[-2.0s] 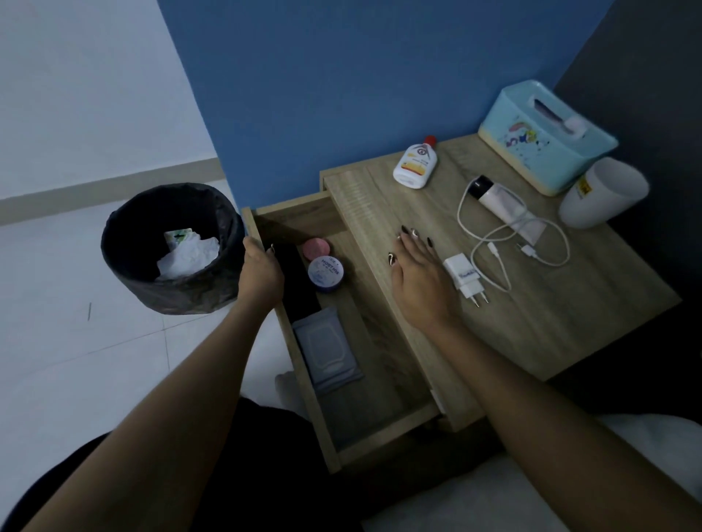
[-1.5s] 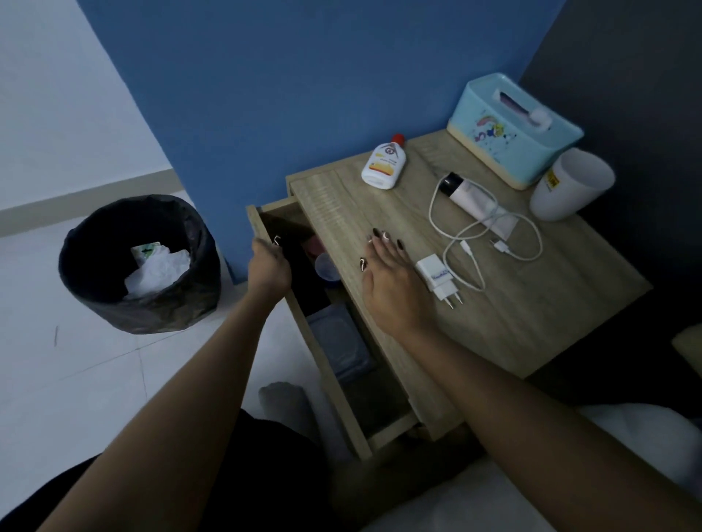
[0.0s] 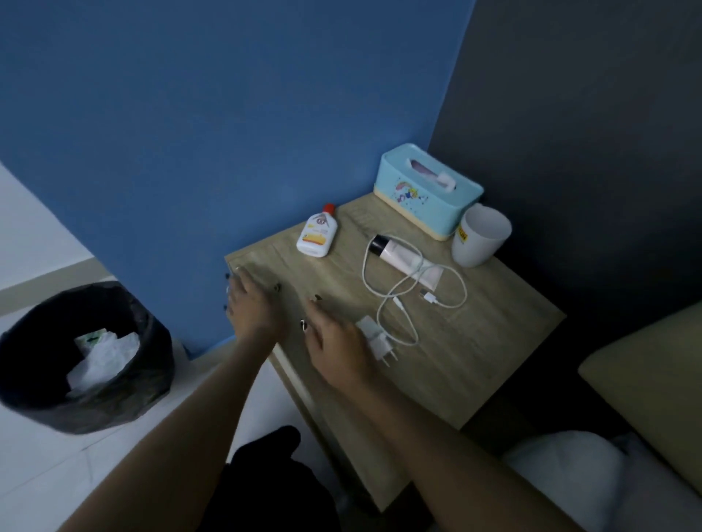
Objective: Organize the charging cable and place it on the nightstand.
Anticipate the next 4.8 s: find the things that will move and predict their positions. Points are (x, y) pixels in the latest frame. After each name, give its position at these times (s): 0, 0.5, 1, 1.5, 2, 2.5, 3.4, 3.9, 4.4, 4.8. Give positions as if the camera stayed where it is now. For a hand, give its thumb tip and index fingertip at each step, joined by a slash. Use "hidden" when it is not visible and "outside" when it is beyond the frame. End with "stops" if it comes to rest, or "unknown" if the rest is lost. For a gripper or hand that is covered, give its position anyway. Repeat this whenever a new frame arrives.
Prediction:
white charging cable: (406, 285) (407, 287) (424, 249) (376, 86) outside hidden outside hidden hidden hidden
left hand: (276, 283)/(242, 273) (392, 293)/(387, 283) (361, 208)/(370, 198) (363, 151)/(337, 125) outside unknown
right hand: (311, 321)/(310, 300) (438, 315)/(446, 304) (489, 228)/(475, 221) outside unknown

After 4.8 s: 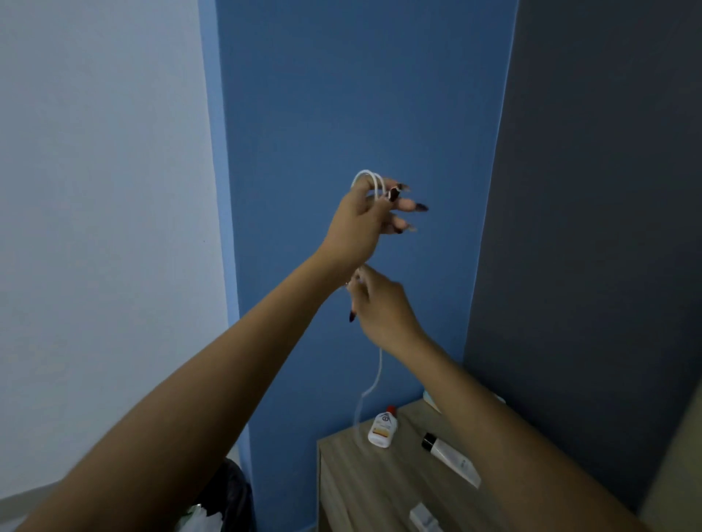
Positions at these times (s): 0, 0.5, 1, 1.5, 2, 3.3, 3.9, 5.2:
white charging cable: (370, 197) (371, 297) (378, 306) (340, 295) (405, 301) (390, 351) (398, 359) (394, 353)
left hand: (382, 198)/(396, 194) (361, 286)/(341, 317) (376, 266)/(389, 272) (349, 296)/(356, 311) (404, 296)/(396, 329) (392, 324)/(383, 353) (394, 322)/(390, 355) (387, 323)/(384, 355)
right hand: (354, 278)/(350, 296) (392, 289)/(386, 299) (372, 311)/(374, 333) (340, 354)/(333, 366) (407, 242)/(401, 274) (408, 325)/(405, 338) (414, 329)/(406, 328) (386, 371)/(386, 334)

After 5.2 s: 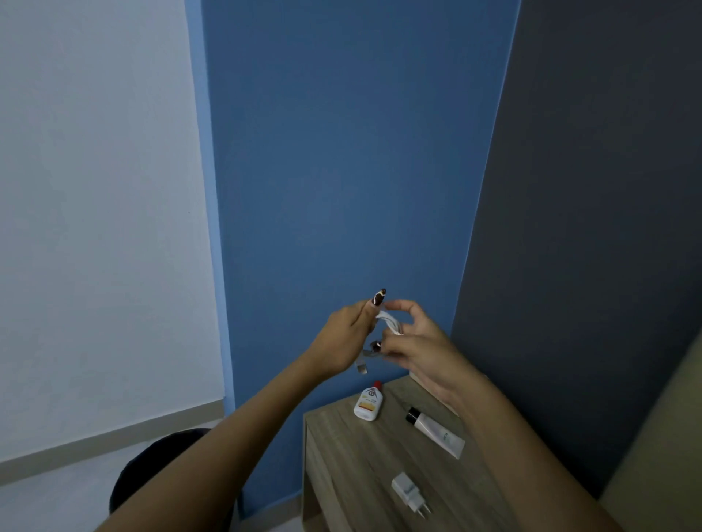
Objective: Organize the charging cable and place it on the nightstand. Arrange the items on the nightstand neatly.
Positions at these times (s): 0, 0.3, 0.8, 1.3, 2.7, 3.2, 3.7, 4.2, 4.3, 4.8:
white charging cable: (384, 327) (370, 309) (379, 316) (399, 331) (519, 489) stops
white charger plug: (408, 493) (408, 493) (408, 493) (408, 493) (408, 493) (408, 493) (415, 500) (456, 458) (474, 454) (500, 453)
left hand: (378, 297)/(373, 329) (354, 277)/(364, 302) (365, 293)/(379, 308) (389, 307)/(390, 326) (439, 424)/(437, 432) (437, 434)/(431, 436) (426, 481)/(408, 457) (464, 465)/(454, 436) (481, 463)/(472, 436) (510, 464)/(497, 440)
right hand: (375, 345)/(376, 308) (393, 331)/(393, 311) (395, 333)/(393, 324) (416, 337)/(413, 327) (535, 494)/(533, 500) (540, 495)/(547, 504) (483, 524)/(499, 518) (478, 526)/(497, 521) stops

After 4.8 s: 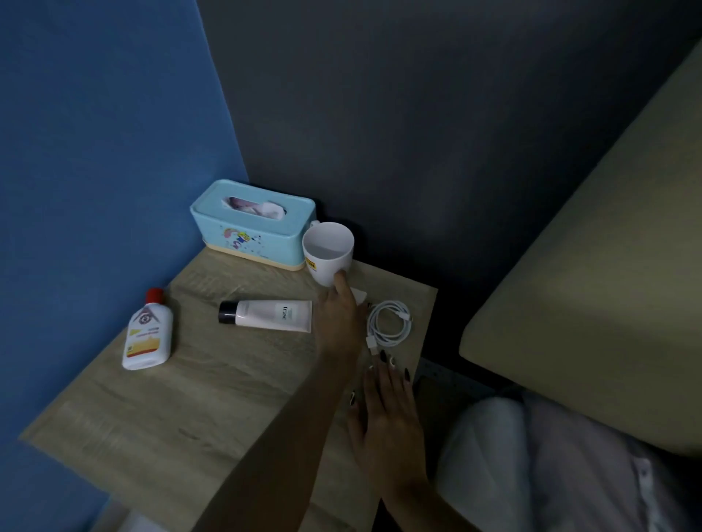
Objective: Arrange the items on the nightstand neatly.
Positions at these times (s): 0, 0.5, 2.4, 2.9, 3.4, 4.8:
pale pink tube with black cap: (268, 314) (268, 314) (268, 245) (263, 247) (257, 249) (257, 249)
white bottle with red cap: (148, 332) (148, 332) (148, 332) (148, 332) (148, 327) (216, 242)
left hand: (367, 302)/(345, 281) (368, 299)/(340, 278) (268, 270)/(245, 248) unknown

